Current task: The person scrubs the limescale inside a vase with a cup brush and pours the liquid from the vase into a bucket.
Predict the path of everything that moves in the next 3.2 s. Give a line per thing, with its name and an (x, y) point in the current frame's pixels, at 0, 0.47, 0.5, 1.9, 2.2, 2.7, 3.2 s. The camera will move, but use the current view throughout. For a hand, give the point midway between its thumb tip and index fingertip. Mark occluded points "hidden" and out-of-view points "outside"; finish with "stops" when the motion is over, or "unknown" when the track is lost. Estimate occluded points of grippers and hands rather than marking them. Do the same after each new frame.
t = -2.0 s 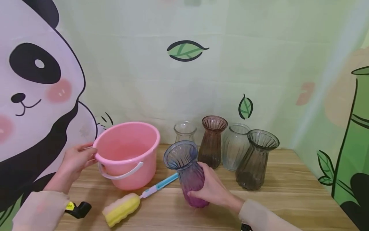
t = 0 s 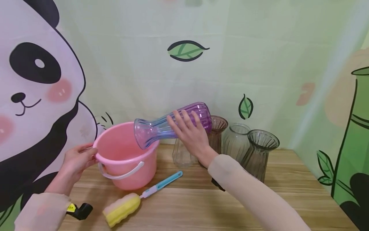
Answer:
blue and purple ribbed glass vase: (174, 125) (172, 126) (173, 127) (208, 170) (215, 166) (223, 162) (224, 159)
left hand: (101, 143) (118, 131) (124, 132) (202, 161) (208, 158) (214, 154) (216, 152)
right hand: (174, 123) (178, 129) (178, 130) (205, 167) (212, 164) (221, 159) (222, 158)

